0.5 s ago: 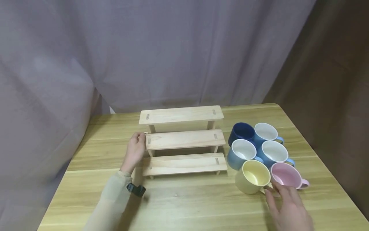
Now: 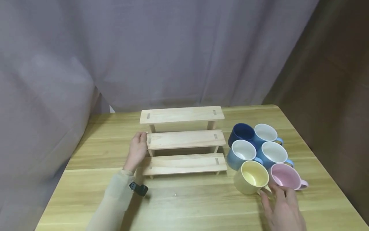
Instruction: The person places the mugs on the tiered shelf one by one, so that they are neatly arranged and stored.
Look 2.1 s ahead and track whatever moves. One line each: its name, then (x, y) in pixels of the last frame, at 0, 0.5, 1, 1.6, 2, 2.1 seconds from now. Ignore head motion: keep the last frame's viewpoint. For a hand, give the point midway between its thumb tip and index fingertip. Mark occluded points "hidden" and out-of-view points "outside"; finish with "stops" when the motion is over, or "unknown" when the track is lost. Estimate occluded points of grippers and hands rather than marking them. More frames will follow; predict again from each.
yellow mug: (251, 178) (251, 178) (249, 179) (247, 170) (238, 155) (234, 150)
right hand: (270, 186) (268, 189) (266, 190) (272, 182) (261, 162) (258, 159)

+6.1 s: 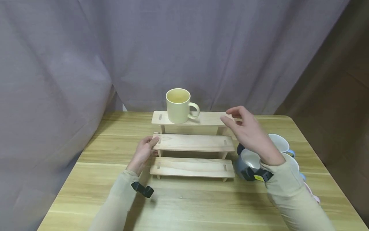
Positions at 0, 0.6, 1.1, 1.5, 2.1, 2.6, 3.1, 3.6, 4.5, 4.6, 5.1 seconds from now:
pink mug: (308, 191) (308, 191) (308, 191) (299, 191) (288, 192) (287, 192) (295, 193) (297, 185) (305, 154) (299, 148) (269, 124)

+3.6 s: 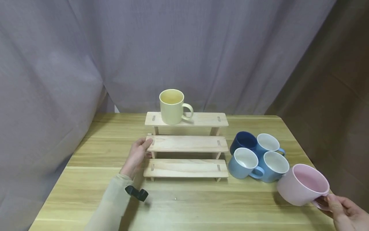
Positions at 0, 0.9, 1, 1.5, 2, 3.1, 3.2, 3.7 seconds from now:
pink mug: (290, 184) (297, 155) (292, 149) (263, 126) (241, 112) (212, 105) (211, 105) hidden

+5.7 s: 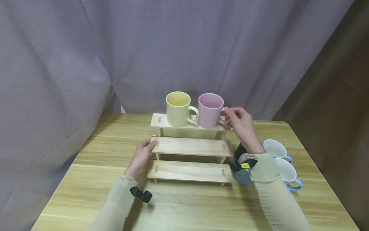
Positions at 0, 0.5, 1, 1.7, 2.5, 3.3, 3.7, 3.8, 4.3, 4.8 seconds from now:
right hand: (232, 110) (245, 113) (262, 122) (286, 149) (279, 164) (272, 167) (270, 168) (269, 168) (267, 172) (265, 176)

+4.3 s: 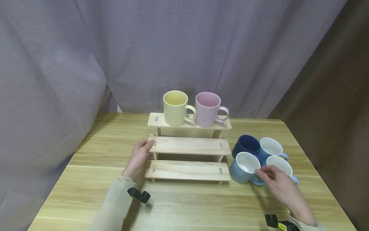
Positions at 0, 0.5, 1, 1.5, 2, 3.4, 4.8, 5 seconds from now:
light blue mug with white interior: (244, 167) (244, 169) (244, 169) (245, 168) (255, 159) (181, 140) (171, 138) (172, 138)
right hand: (263, 170) (261, 174) (258, 177) (263, 176) (273, 169) (201, 141) (191, 137) (194, 138)

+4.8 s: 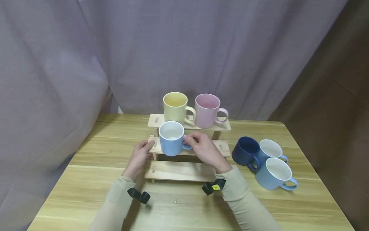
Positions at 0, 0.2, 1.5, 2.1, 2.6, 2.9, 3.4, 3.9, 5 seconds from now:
light blue mug with white interior: (274, 174) (274, 174) (274, 174) (274, 174) (273, 173) (273, 174) (272, 175) (279, 173) (240, 148)
right hand: (190, 138) (194, 139) (310, 177) (301, 176) (293, 181) (291, 184) (292, 186) (299, 186) (261, 155)

